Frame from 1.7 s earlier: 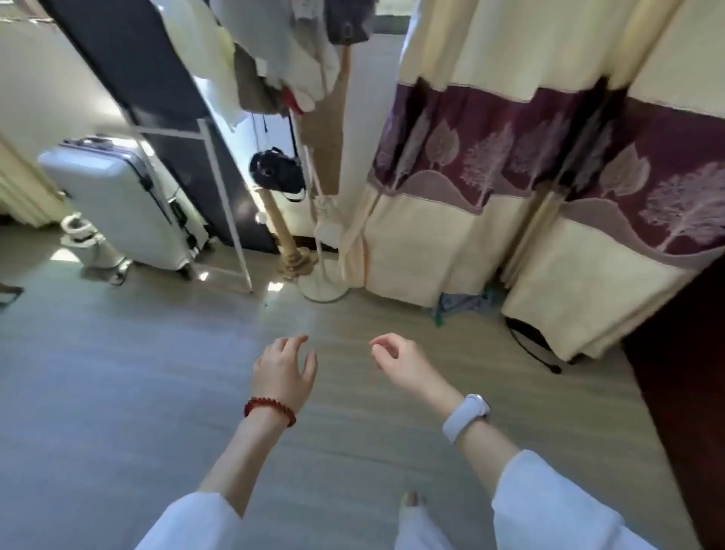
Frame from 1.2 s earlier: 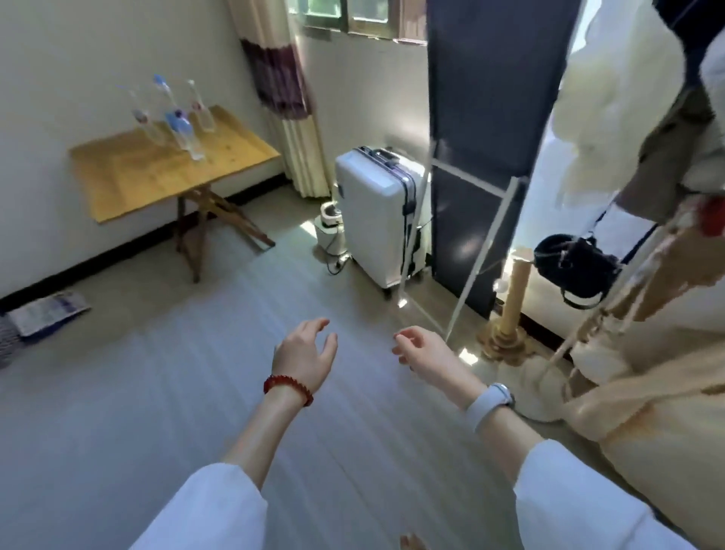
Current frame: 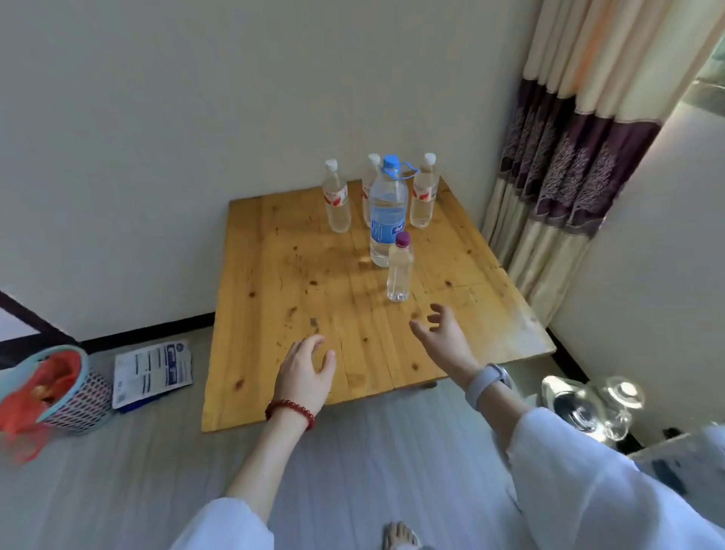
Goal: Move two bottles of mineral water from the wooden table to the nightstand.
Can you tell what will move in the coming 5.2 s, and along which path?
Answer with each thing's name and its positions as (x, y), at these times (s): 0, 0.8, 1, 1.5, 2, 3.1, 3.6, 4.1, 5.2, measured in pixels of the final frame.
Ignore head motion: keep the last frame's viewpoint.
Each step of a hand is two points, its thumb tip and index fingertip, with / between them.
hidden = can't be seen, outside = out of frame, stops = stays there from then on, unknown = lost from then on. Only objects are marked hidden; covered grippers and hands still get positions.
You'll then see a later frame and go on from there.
white-capped water bottle with red label: (336, 200) (334, 187) (335, 185) (342, 238) (543, 474) hidden hidden hidden hidden
purple-capped clear bottle: (400, 269) (390, 250) (393, 248) (399, 270) outside hidden hidden hidden hidden
left hand: (331, 354)/(326, 342) (347, 204)/(317, 190) (351, 190)/(329, 180) (357, 250)/(346, 228) (554, 487)/(558, 420) unknown
right hand: (411, 320)/(431, 304) (379, 251)/(401, 241) (381, 251)/(406, 241) (394, 273)/(413, 270) outside unknown

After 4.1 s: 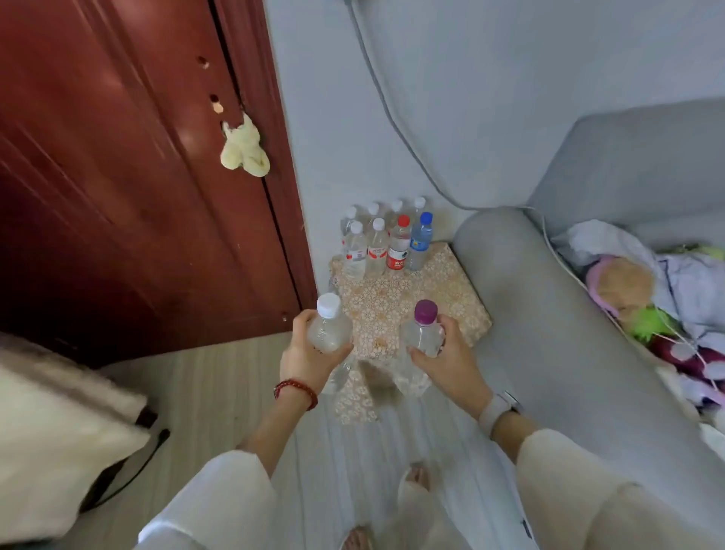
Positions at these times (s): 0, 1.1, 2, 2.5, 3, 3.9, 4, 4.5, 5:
white-capped water bottle with red label: (330, 338) (369, 243) (365, 236) (354, 252) hidden hidden hidden hidden hidden
purple-capped clear bottle: (421, 344) (384, 230) (382, 233) (371, 249) hidden hidden hidden hidden hidden
left hand: (353, 344)/(319, 313) (375, 285)/(362, 257) (371, 273)/(343, 253) (239, 369)/(214, 369) unknown
right hand: (406, 346)/(426, 317) (381, 261)/(388, 249) (379, 264)/(388, 252) (289, 338)/(285, 343) unknown

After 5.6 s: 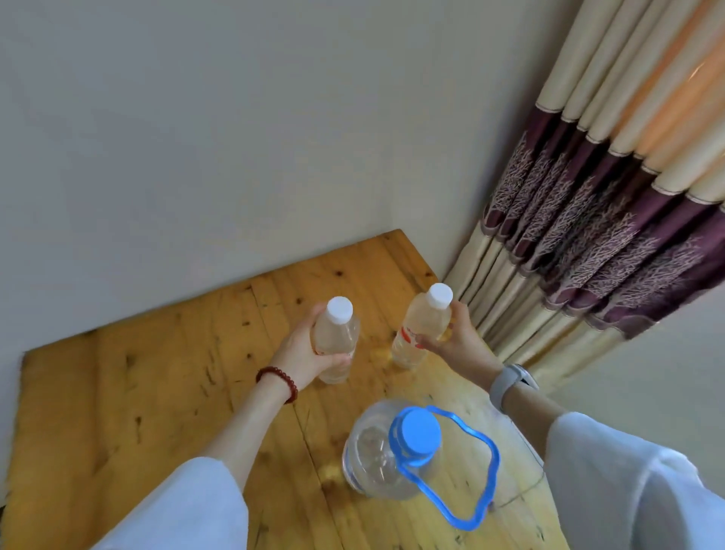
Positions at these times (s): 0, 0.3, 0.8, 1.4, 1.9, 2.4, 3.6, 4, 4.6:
white-capped water bottle with red label: (335, 341) (334, 325) (710, 144) hidden hidden hidden hidden hidden hidden
white-capped water bottle with red label: (423, 327) (433, 326) outside hidden hidden hidden hidden hidden hidden
left hand: (354, 356)/(330, 303) (356, 334)/(326, 289) outside unknown
right hand: (413, 336)/(441, 299) (422, 328)/(449, 294) outside unknown

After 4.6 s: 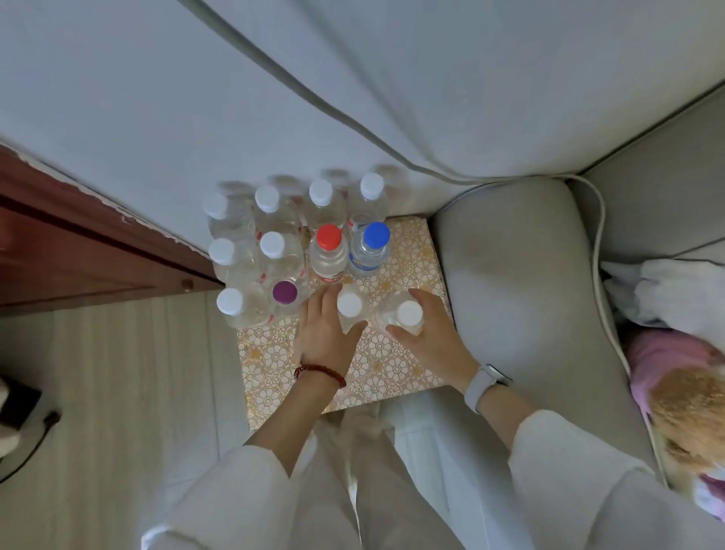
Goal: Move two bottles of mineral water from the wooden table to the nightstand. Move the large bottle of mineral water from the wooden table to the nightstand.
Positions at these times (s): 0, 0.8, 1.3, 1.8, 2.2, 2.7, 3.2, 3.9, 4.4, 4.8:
white-capped water bottle with red label: (348, 310) (333, 289) (332, 298) stops
white-capped water bottle with red label: (400, 313) (370, 286) stops
left hand: (364, 323)/(337, 283) (329, 308)/(326, 279) (320, 312)/(307, 280) outside unknown
right hand: (387, 325)/(405, 286) (358, 285)/(378, 266) (372, 284)/(372, 261) outside unknown

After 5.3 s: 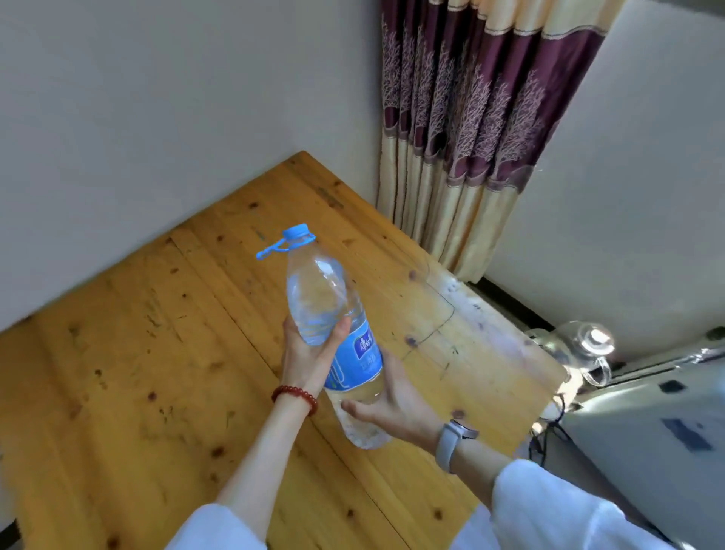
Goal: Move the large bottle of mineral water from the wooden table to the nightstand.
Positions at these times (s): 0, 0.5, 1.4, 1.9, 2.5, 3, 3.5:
large water bottle with blue cap and handle: (338, 338) outside hidden hidden hidden hidden hidden
left hand: (349, 319)/(318, 307) outside unknown
right hand: (341, 399)/(367, 340) outside unknown

